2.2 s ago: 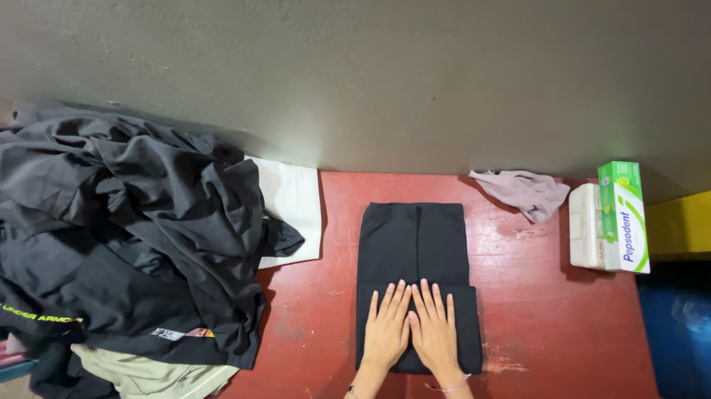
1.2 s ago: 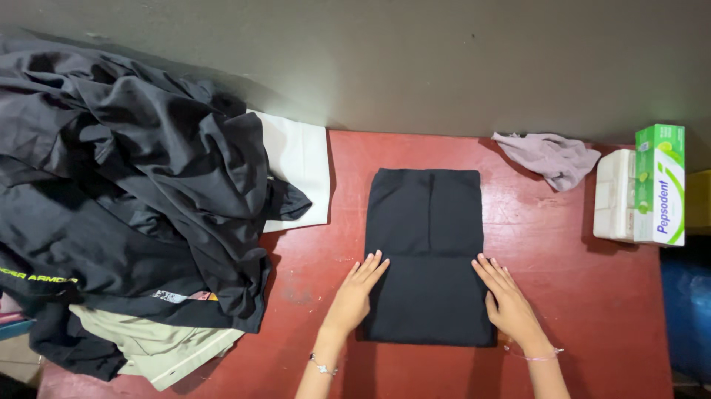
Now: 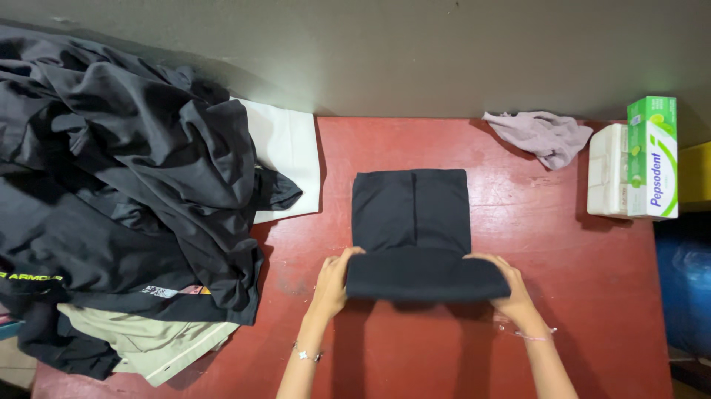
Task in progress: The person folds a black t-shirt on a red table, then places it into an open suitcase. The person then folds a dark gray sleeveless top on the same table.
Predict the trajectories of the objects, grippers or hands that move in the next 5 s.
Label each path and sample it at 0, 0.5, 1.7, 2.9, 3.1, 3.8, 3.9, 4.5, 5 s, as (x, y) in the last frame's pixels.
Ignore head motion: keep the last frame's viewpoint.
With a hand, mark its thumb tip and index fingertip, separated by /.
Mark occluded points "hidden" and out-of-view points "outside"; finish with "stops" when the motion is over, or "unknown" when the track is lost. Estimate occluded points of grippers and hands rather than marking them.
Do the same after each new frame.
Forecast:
folded black t-shirt: (416, 242) (418, 213) (416, 242) (418, 276) (425, 293) (479, 363) (493, 376) outside outside
left hand: (356, 274)/(363, 250) (364, 243)/(354, 221) (403, 260)/(390, 225) (379, 280)/(358, 250) (381, 285)/(370, 257) (438, 331)/(453, 307) (451, 340)/(469, 317) outside outside
right hand: (483, 292)/(472, 258) (473, 244)/(492, 218) (418, 255)/(423, 225) (455, 290)/(492, 272) (460, 306)/(485, 288) (506, 393)/(566, 385) outside outside outside

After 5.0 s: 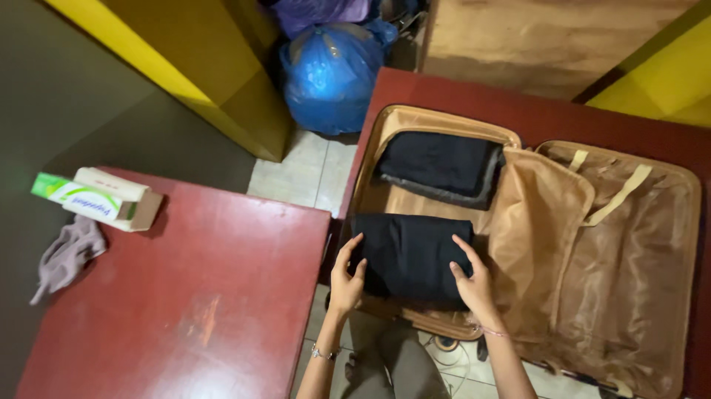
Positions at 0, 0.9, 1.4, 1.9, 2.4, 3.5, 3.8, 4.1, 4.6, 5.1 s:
folded black t-shirt: (411, 259) (418, 156) (422, 158) (425, 163) (415, 169) (419, 177) (421, 171) (420, 170) (422, 172) (432, 172)
left hand: (364, 263)/(359, 237) (367, 180)/(369, 151) (362, 188)/(372, 160) (361, 183)/(365, 160) (352, 180)/(360, 160) (393, 225)/(400, 195) (396, 224)/(403, 189) (385, 216)/(416, 195) (379, 206)/(406, 181) (387, 205)/(415, 182)
right hand: (451, 264)/(456, 239) (462, 194)/(464, 160) (440, 188)/(439, 148) (397, 205)/(389, 163) (390, 217)/(380, 175) (415, 191)/(438, 165) (419, 183)/(443, 155) (420, 177)/(445, 147) (431, 217)/(440, 158) (450, 213)/(458, 159)

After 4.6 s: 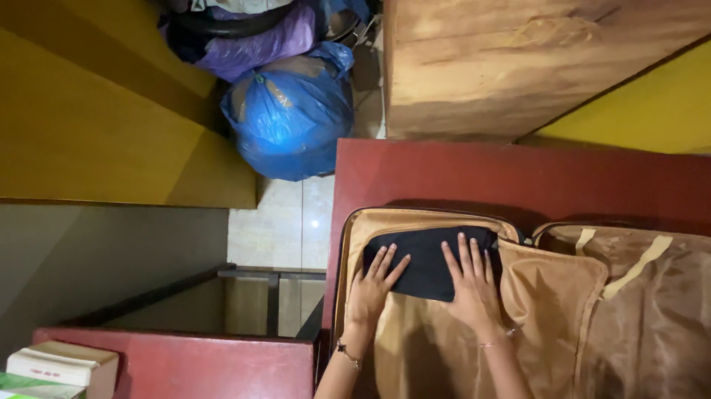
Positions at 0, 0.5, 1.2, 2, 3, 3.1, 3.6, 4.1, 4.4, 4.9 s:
left hand: (379, 282)/(406, 255) (388, 284)/(417, 257) (389, 281)/(406, 245) (386, 301)/(374, 271) outside/(304, 393) outside outside outside outside outside
right hand: (437, 299)/(444, 238) (458, 293)/(464, 237) (457, 292)/(443, 255) (474, 301)/(486, 267) (432, 368)/(429, 336) (417, 380)/(411, 348) outside outside outside outside

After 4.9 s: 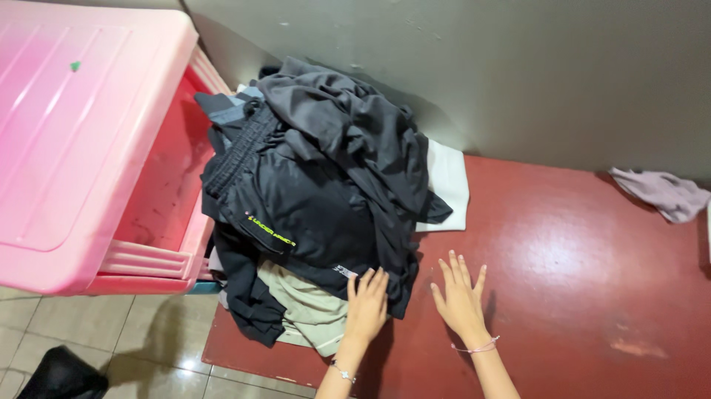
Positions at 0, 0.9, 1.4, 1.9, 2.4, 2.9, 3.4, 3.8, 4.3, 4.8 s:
dark gray t-shirt: (361, 139) (400, 201) (460, 255) (479, 275) (500, 293) (540, 297) (543, 299) (540, 301) (538, 300) (531, 320)
left hand: (385, 295)/(383, 273) (381, 278)/(373, 256) (413, 307)/(420, 291) (435, 323)/(437, 295) (458, 357)/(459, 315) (503, 327)/(497, 318) (509, 370)/(490, 315) (483, 351)/(487, 326) (506, 378)/(495, 329) (472, 376)/(466, 349)
right hand: (434, 286)/(443, 260) (462, 284)/(445, 260) (531, 341)/(526, 329) (557, 374)/(563, 356) (597, 385)/(600, 359) (649, 368)/(664, 333) (612, 368)/(604, 313) (605, 353)/(605, 323) (613, 351)/(612, 330) (616, 377)/(611, 361)

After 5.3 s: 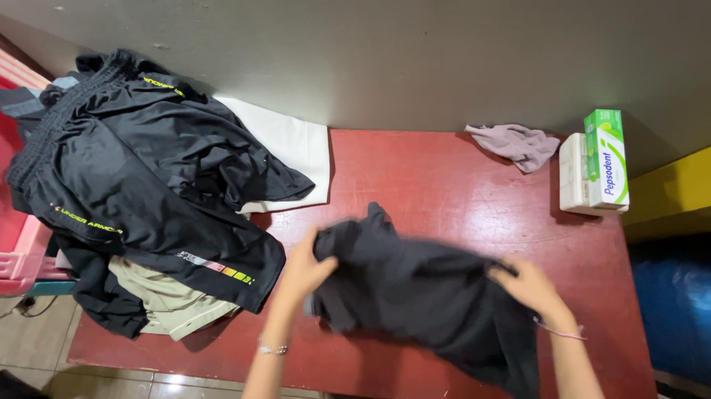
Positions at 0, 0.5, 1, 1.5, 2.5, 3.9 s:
dark gray t-shirt: (422, 294) (432, 243) (418, 257) (424, 264) (431, 290) (433, 285)
left hand: (333, 259)/(323, 224) (345, 270)/(321, 257) (304, 259)/(292, 245) (341, 271)/(333, 251) (353, 281)/(350, 285) (360, 251)/(366, 233)
right hand: (489, 272)/(494, 265) (457, 293)/(464, 270) (513, 292)/(520, 265) (521, 301)/(516, 262) (495, 282)/(497, 270) (539, 251)/(545, 253)

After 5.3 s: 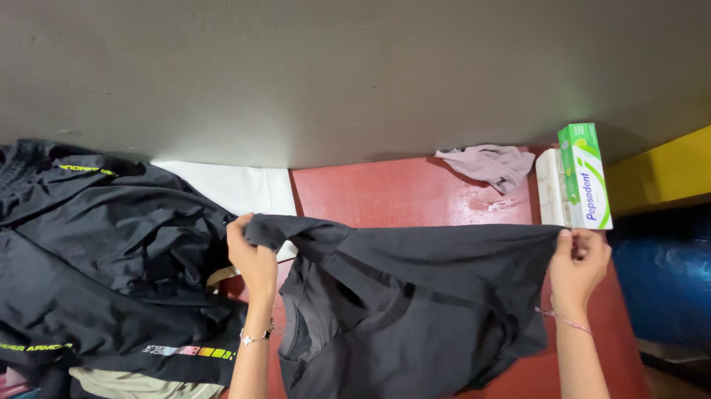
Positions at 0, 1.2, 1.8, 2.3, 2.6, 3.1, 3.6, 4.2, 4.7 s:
dark gray t-shirt: (411, 305) (405, 290) (398, 288) (397, 284) (400, 287) (406, 288) (403, 299) (406, 300) (398, 313)
left hand: (264, 220)/(251, 216) (318, 327)/(303, 328) (277, 329)/(262, 324) (293, 369)/(275, 371) (275, 356)/(265, 354) (292, 375)/(288, 373) (262, 380)/(272, 374) (282, 387)/(282, 376) (290, 393)/(267, 370)
right hand: (566, 234)/(573, 236) (502, 335)/(511, 335) (539, 317)/(557, 310) (507, 343)/(510, 347) (545, 331)/(549, 331) (545, 372)/(563, 363) (568, 380)/(569, 371) (568, 397)/(566, 382) outside/(530, 376)

